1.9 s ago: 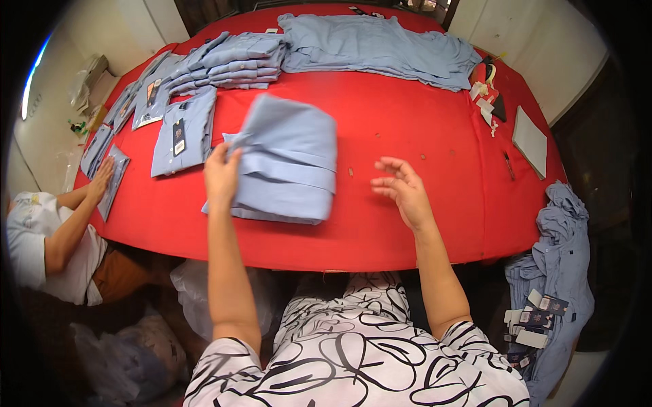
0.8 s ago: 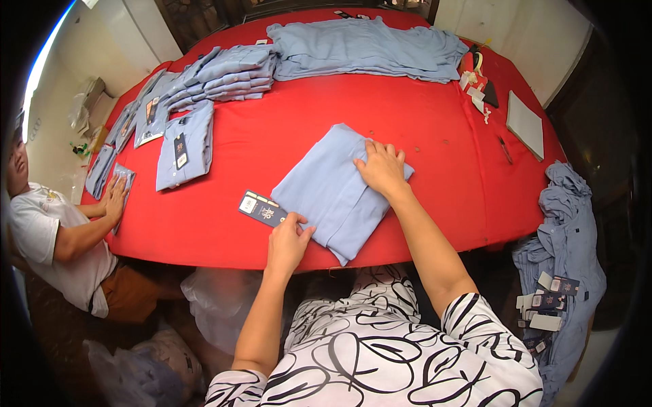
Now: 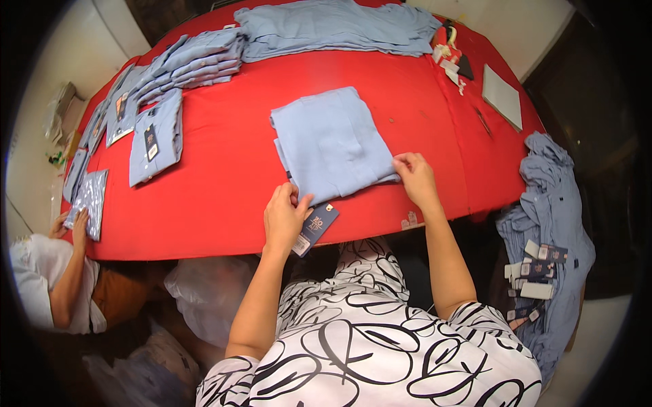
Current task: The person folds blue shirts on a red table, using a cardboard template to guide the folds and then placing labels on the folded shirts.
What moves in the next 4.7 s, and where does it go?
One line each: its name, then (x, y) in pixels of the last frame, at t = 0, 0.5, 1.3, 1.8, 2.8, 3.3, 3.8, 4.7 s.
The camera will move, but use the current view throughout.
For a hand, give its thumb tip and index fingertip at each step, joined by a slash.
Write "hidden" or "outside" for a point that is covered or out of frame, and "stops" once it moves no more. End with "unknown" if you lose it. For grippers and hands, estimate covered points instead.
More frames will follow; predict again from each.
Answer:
light blue shirt with hang tag: (332, 144) (329, 143) (332, 148) (340, 152) (336, 189) (336, 188) (335, 189) (314, 177)
left hand: (307, 194)/(294, 194) (302, 178)/(304, 176) (308, 194)/(287, 190) (288, 179)/(285, 162) (277, 151)/(268, 145) (300, 202)/(302, 201) (291, 169)/(280, 163) (273, 164)/(264, 136)
right hand: (392, 162)/(396, 158) (381, 159)/(387, 163) (389, 175)/(403, 172) (422, 148)/(413, 135) (374, 141)/(374, 129) (314, 191)/(314, 172) (371, 161)/(366, 153) (354, 141)/(344, 117)

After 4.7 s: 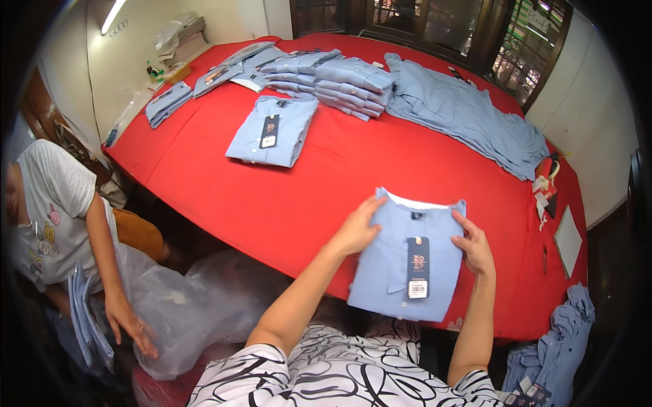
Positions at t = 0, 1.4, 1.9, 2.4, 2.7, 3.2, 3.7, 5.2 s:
light blue shirt with hang tag: (410, 256) (277, 124) stops
light blue shirt with hang tag: (464, 114) (451, 151) (457, 258) (453, 257) (448, 255) (455, 214) (423, 216) (409, 225)
left hand: (378, 224)/(381, 195) (322, 93)/(321, 86) (450, 182)/(440, 176) (414, 175)/(415, 177) (274, 116)/(276, 113) (345, 2)/outside (364, 214)/(356, 191) (345, 206)/(340, 192)
right hand: (451, 241)/(452, 215) (449, 197)/(446, 205) (477, 256)/(478, 247) (453, 262)/(450, 258) (600, 278)/(594, 274) (600, 178)/(594, 167) (480, 268)/(492, 254) (494, 273)/(505, 261)

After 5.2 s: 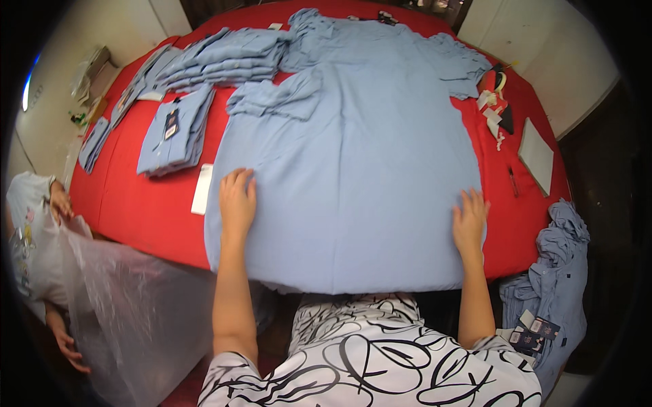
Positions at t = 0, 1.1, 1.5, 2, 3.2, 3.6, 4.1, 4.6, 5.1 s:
light blue shirt with hang tag: (346, 178) (363, 174) (362, 177) (362, 177) (366, 183) (359, 183) (358, 183) (345, 192) (352, 191)
cardboard template sheet: (536, 155) (536, 155) (545, 160) (536, 148) (259, 178) (257, 174) (264, 165) (258, 169) (256, 171)
left hand: (259, 183)/(251, 170) (280, 80)/(283, 61) (294, 111)/(292, 94) (281, 113)/(272, 92) (204, 204)/(199, 197) (203, 202)/(198, 196) (204, 195)/(205, 188) (227, 187)/(211, 173) (255, 180)/(233, 163)
right hand: (453, 209)/(463, 192) (429, 127)/(438, 115) (526, 139)/(540, 144) (544, 147)/(545, 148) (306, 136)/(297, 132) (300, 131)/(293, 127) (307, 128)/(298, 123) (299, 129)/(289, 124) (300, 120)/(294, 113)

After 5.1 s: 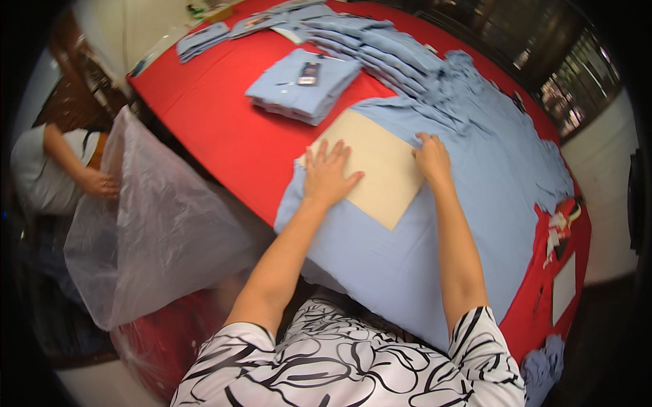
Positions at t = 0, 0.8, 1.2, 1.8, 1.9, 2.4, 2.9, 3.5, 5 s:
light blue shirt with hang tag: (428, 234) (414, 224) (406, 231) (403, 227) (405, 228) (422, 238) (415, 228) (409, 224) (494, 294)
cardboard template sheet: (367, 168) (333, 135) (327, 140) stops
left hand: (359, 174)/(347, 147) (360, 173)/(349, 145) (346, 161)/(354, 134) (345, 168)/(356, 153) (346, 164)/(357, 151) (336, 162)/(347, 148) (347, 162)/(355, 151) unknown
right hand: (423, 149)/(421, 139) (399, 119)/(392, 103) (365, 146)/(367, 127) (365, 154)/(369, 133) (366, 156)/(374, 132) (504, 220)/(506, 215) (499, 234)/(506, 224) (507, 253)/(519, 247) (505, 389)/(529, 385)

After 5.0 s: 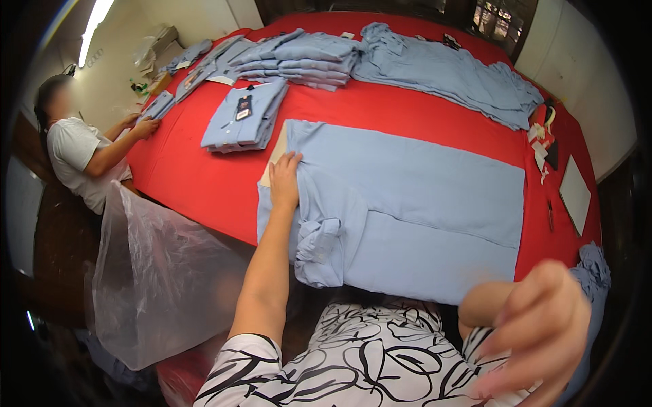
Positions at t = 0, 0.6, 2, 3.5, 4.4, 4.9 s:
light blue shirt with hang tag: (397, 209) (420, 230) (417, 217) (401, 176) (427, 173) (403, 167)
left hand: (296, 168)/(300, 154) (303, 171)/(308, 152) (300, 184)/(299, 153) (307, 161)/(296, 145) (297, 142)/(292, 138) (304, 145)/(297, 141)
right hand: (488, 319)/(505, 304) (480, 227)/(489, 211) (434, 171)/(435, 157) (401, 214)/(401, 201) (519, 176)/(524, 174) (478, 155)/(482, 146)

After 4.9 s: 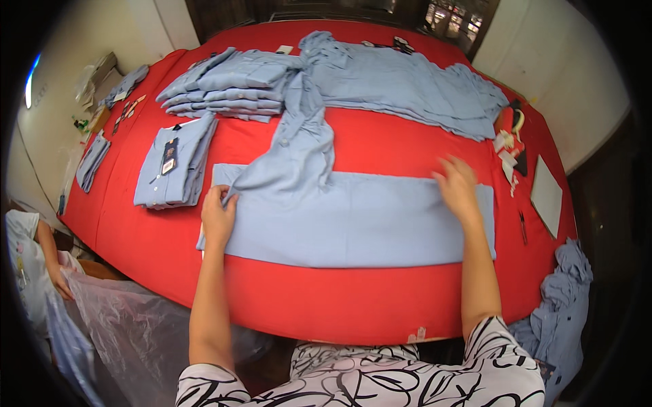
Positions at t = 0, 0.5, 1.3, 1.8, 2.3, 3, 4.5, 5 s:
light blue shirt with hang tag: (346, 218) (336, 223) (355, 215) (363, 218) (367, 221) (372, 221) (326, 217) (325, 215)
left hand: (234, 196)/(225, 193) (234, 203)/(230, 196) (224, 199)/(229, 202) (248, 194)/(253, 184) (361, 230)/(356, 196) (359, 230)/(355, 198) (348, 226)/(348, 196) (341, 241)/(346, 219)
right hand: (436, 178)/(439, 165) (307, 88)/(316, 79) (410, 217)/(402, 208) (408, 232)/(418, 212) (480, 223)/(493, 216) (479, 173)/(474, 176) (355, 252)/(367, 229) (359, 219)/(371, 201)

